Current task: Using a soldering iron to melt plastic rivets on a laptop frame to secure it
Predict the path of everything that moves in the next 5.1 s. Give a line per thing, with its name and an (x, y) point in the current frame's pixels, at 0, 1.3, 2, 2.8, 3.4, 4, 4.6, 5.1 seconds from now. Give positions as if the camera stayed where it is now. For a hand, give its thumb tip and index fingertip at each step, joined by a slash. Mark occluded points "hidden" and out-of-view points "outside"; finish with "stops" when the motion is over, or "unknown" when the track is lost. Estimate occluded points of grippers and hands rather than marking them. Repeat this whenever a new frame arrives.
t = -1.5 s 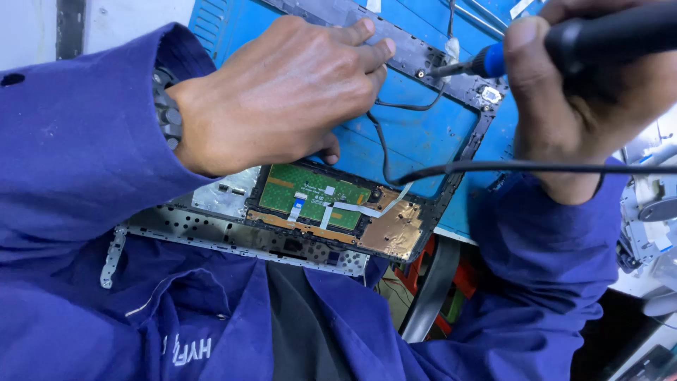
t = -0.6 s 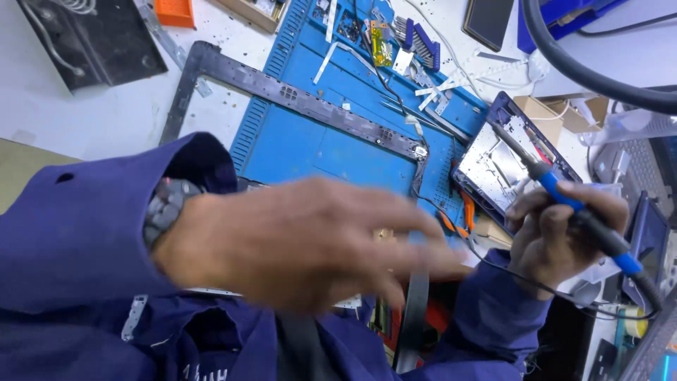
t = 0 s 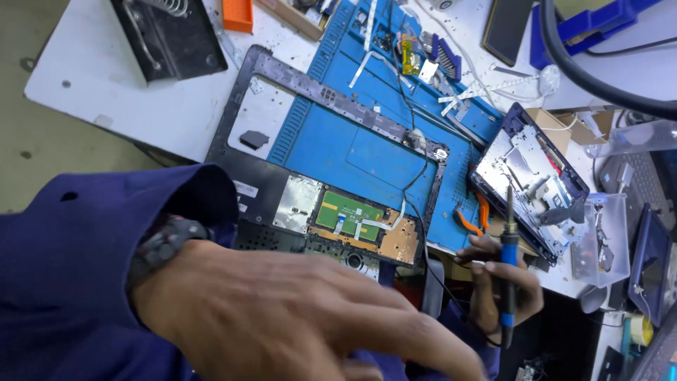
blue and black soldering iron: (509, 265) (427, 244) (471, 239) (439, 232) (478, 216) (455, 246) (454, 253) (443, 258)
black laptop palmrest frame with green touchpad board: (312, 207) (340, 241) (362, 264) (348, 252) (340, 253) (344, 251) (353, 263) (343, 260)
left hand: outside (261, 299)/(285, 269) (318, 279)/(334, 240) (428, 209)/(425, 210) (441, 180)/(417, 194) (459, 243)/(451, 239) (420, 229)/(442, 215) (412, 216)/(414, 221)
right hand: (479, 267)/(491, 267) (424, 254)/(415, 238) (448, 235)/(462, 210) (418, 216)/(438, 210) (525, 228)/(543, 237) (431, 227)/(451, 221) (437, 243)/(438, 226) (421, 236)/(430, 236)

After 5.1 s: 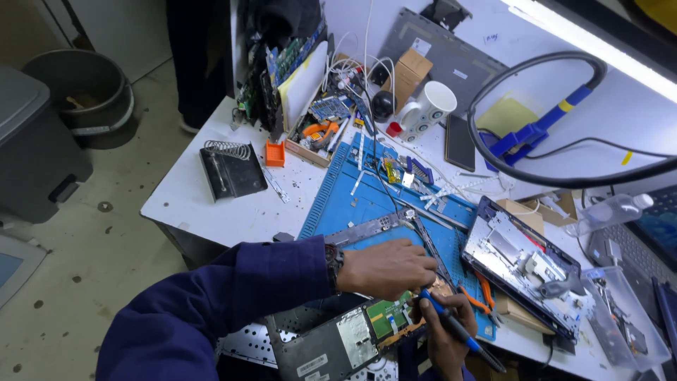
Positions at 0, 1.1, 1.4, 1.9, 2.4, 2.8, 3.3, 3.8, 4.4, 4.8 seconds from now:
blue and black soldering iron: (449, 320) (422, 275) (422, 269) (416, 265) stops
left hand: (414, 284)/(416, 288) (370, 210)/(369, 222) stops
right hand: (425, 301)/(433, 301) (405, 259)/(411, 258) (403, 252)/(410, 250) (401, 251)/(408, 254) stops

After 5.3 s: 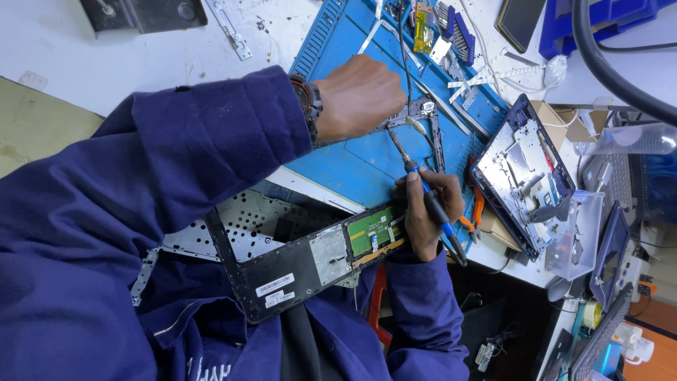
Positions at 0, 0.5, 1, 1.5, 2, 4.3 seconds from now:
blue and black soldering iron: (426, 195) (427, 195) (433, 202) (465, 232) (456, 233) (474, 236)
black laptop palmrest frame with green touchpad board: (338, 247) (338, 246) (341, 247) (357, 261) (360, 260) (381, 235)
left hand: (377, 94)/(372, 117) (374, 93)/(372, 115) (373, 97)/(367, 113) outside outside outside
right hand: (413, 171)/(420, 179) (414, 171)/(420, 180) (419, 177)/(425, 178) (451, 215)/(454, 214) (440, 214)/(444, 210) (458, 224)/(465, 216)

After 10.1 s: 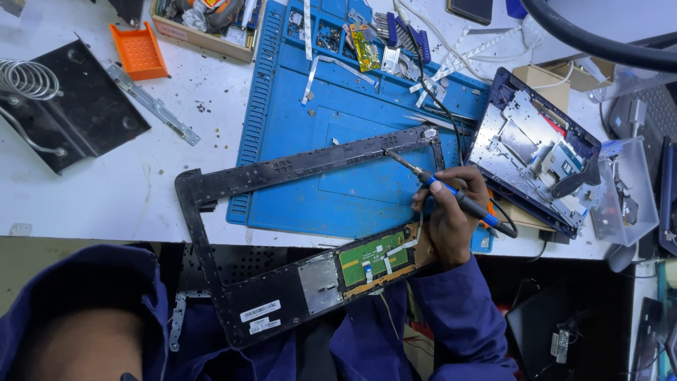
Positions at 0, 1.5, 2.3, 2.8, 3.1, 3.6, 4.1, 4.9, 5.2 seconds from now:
blue and black soldering iron: (444, 190) (455, 189) (470, 204) (470, 202) (481, 208) (444, 200) (433, 190) (422, 215) (417, 211)
black laptop palmrest frame with green touchpad board: (330, 271) (335, 262) (404, 254) (379, 253) (377, 252) (344, 252) (321, 275) (321, 261) (322, 254)
right hand: (434, 183)/(439, 177) (440, 173)/(443, 171) (449, 182)/(453, 182) (447, 182)/(452, 180) (463, 190)/(471, 191) (422, 185)/(432, 185) (415, 180)/(425, 176) (401, 204)/(418, 198) (398, 203)/(413, 195)

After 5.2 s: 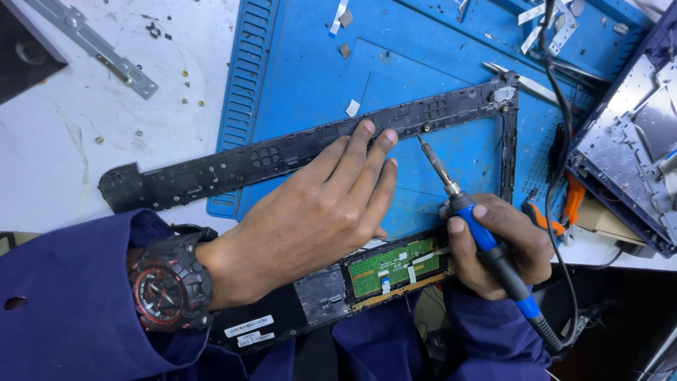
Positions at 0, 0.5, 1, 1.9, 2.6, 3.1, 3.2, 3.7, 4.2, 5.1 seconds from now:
blue and black soldering iron: (487, 241) (485, 240) (484, 243) (478, 242) (479, 242) (487, 242) (486, 242) (484, 239) (486, 238) (514, 232)
right hand: (457, 220)/(485, 215) (456, 218)/(482, 212) (455, 214)/(480, 209) (450, 213)/(474, 210) (452, 213)/(476, 210) (461, 216)/(485, 214) (459, 216)/(485, 214) (457, 212)/(485, 211) (461, 211)/(487, 206) (480, 211)/(510, 210)

